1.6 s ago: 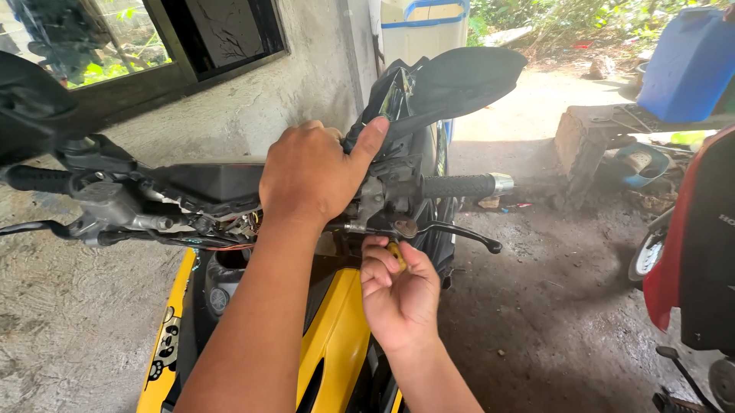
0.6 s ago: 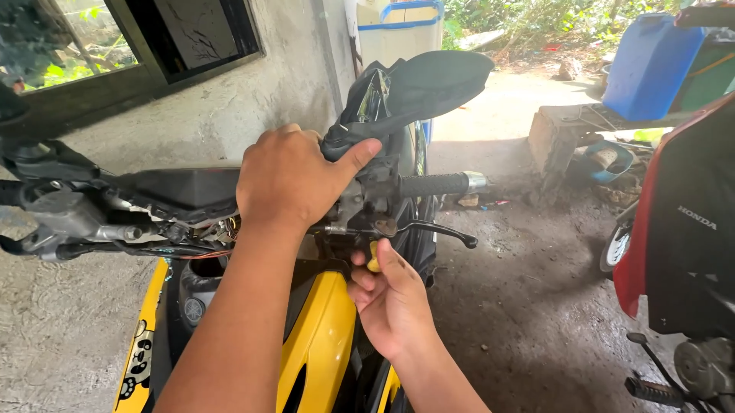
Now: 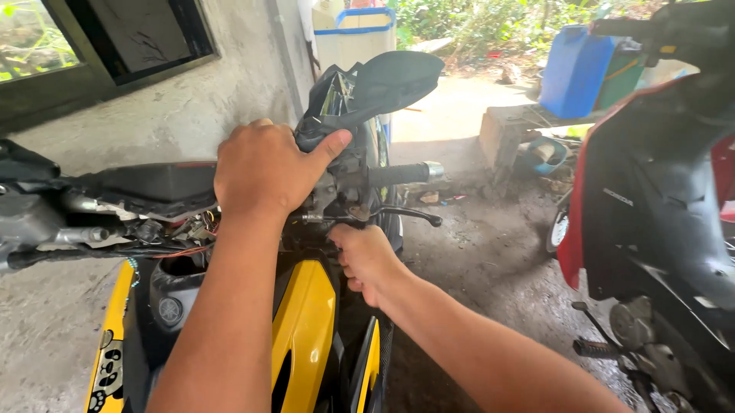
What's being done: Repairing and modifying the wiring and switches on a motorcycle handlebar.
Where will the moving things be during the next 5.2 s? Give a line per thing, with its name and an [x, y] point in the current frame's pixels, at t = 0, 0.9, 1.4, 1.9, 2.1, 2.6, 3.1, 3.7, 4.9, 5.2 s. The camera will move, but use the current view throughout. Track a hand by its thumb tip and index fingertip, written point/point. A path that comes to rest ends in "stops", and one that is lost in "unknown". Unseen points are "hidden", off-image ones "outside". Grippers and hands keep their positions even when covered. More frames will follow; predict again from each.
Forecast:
yellow and black screwdriver: [346, 240] [340, 237] [372, 239] [360, 244] [369, 245] [364, 252] [364, 246] hidden hidden hidden
left hand: [350, 141]/[286, 159] [338, 137]/[284, 149] [366, 143]/[302, 161] [371, 143]/[303, 163] [368, 145]/[299, 159] [366, 144]/[302, 163] [368, 143]/[303, 161] [403, 209]/[400, 186] [379, 172]/[382, 154] [374, 166]/[377, 153]
right hand: [331, 234]/[341, 247] [345, 219]/[323, 228] [349, 233]/[356, 240] [347, 249]/[355, 237] [350, 250]/[352, 240] [349, 251]/[356, 232] [352, 251]/[357, 237] [364, 241]/[348, 243] [377, 240]/[382, 254] [345, 251]/[356, 237]

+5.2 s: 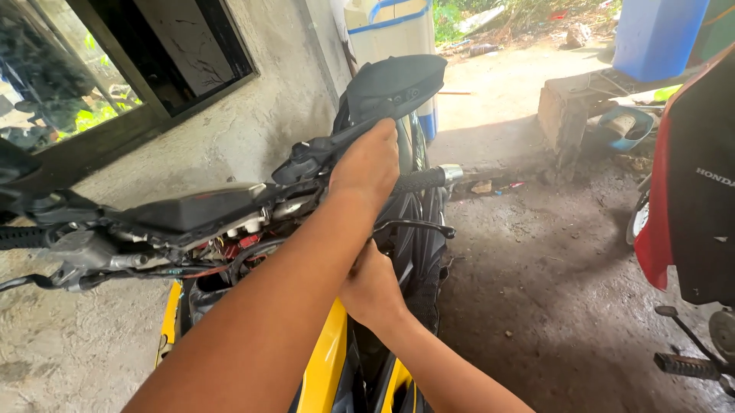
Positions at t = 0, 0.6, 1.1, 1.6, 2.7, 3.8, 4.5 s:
yellow and black screwdriver: hidden [358, 253] [358, 240] [358, 251] [355, 248] [351, 232] [348, 233]
left hand: [359, 175]/[364, 161] [375, 173]/[370, 167] [363, 171]/[358, 164] [355, 169]/[349, 164] [311, 189]/[292, 159] [301, 181]/[272, 149] [300, 187]/[271, 153]
right hand: [326, 260]/[342, 246] [343, 254]/[352, 255] [343, 243]/[357, 254] [355, 235]/[342, 238] [357, 232]/[339, 236] [335, 233]/[343, 228] [334, 241]/[342, 241]

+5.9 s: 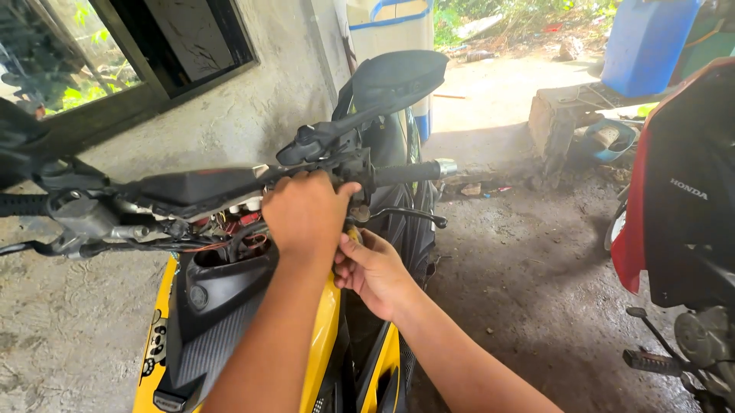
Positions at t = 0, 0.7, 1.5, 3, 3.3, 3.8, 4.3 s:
yellow and black screwdriver: [353, 235] [360, 230] [367, 232] [364, 235] [365, 234] [358, 230] [357, 238]
left hand: [353, 188]/[320, 193] [347, 181]/[330, 185] [348, 181]/[328, 192] [350, 184]/[329, 194] [350, 185]/[331, 195] [348, 180]/[329, 191] [344, 172]/[325, 183]
right hand: [345, 236]/[342, 243] [349, 228]/[346, 237] [352, 232]/[350, 240] [349, 242]/[346, 233] [349, 241]/[350, 234] [353, 239]/[350, 239] [363, 222]/[344, 225]

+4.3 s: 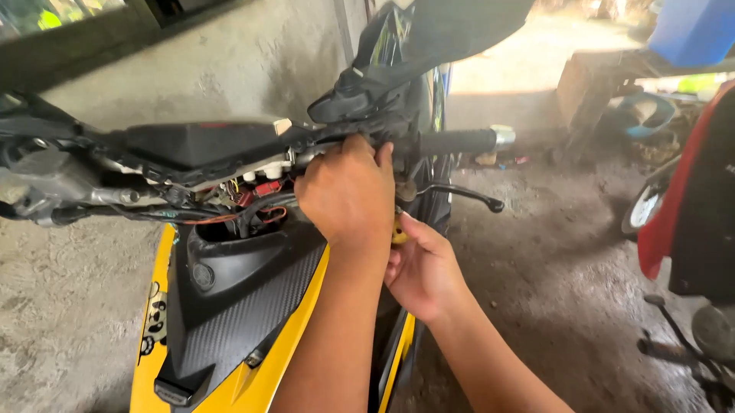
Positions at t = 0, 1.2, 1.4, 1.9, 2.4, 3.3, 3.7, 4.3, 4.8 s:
yellow and black screwdriver: [397, 233] hidden hidden hidden hidden hidden [392, 207] [389, 212] [386, 216]
left hand: [386, 151]/[362, 164] [377, 144]/[365, 157] [375, 147]/[364, 159] [375, 144]/[365, 157] [374, 147]/[364, 158] stops
right hand: [407, 215]/[382, 216] [385, 201]/[376, 194] [377, 200]/[374, 193] [383, 201]/[366, 202] [377, 199]/[366, 199] [368, 213]/[390, 215] [368, 205]/[385, 207] [366, 223]/[392, 222] [371, 221]/[383, 223]

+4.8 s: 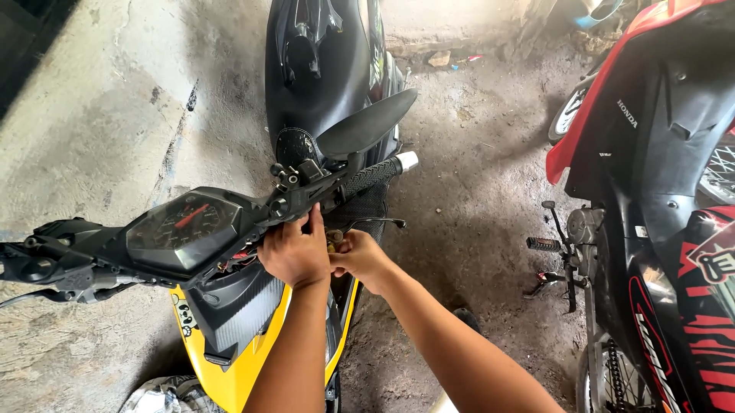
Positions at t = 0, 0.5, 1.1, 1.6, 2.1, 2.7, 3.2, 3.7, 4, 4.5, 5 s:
right hand: [321, 258]/[331, 249] [329, 249]/[324, 246] [320, 255]/[328, 249] [320, 254]/[327, 252] [328, 250]/[325, 248] [319, 252]/[329, 247] [320, 247]/[330, 241] [319, 250]/[318, 248] [321, 250]/[328, 242] [319, 252]/[329, 232] [315, 249]/[325, 235]

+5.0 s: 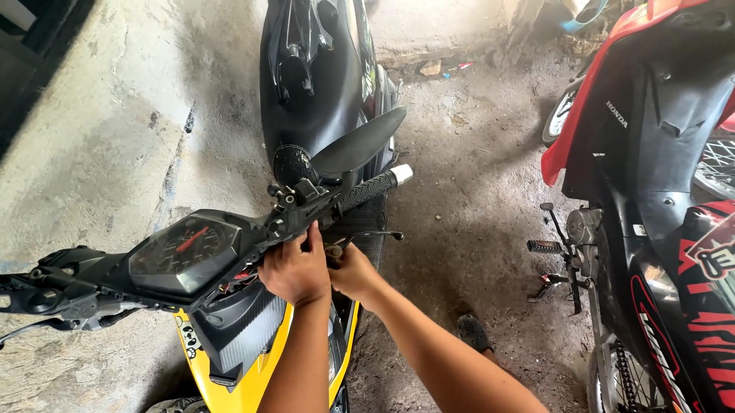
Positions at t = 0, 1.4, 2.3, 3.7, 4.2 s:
right hand: [314, 268]/[324, 254] [319, 275]/[332, 258] [329, 265]/[326, 258] [328, 274]/[315, 250] [335, 267]/[323, 256]

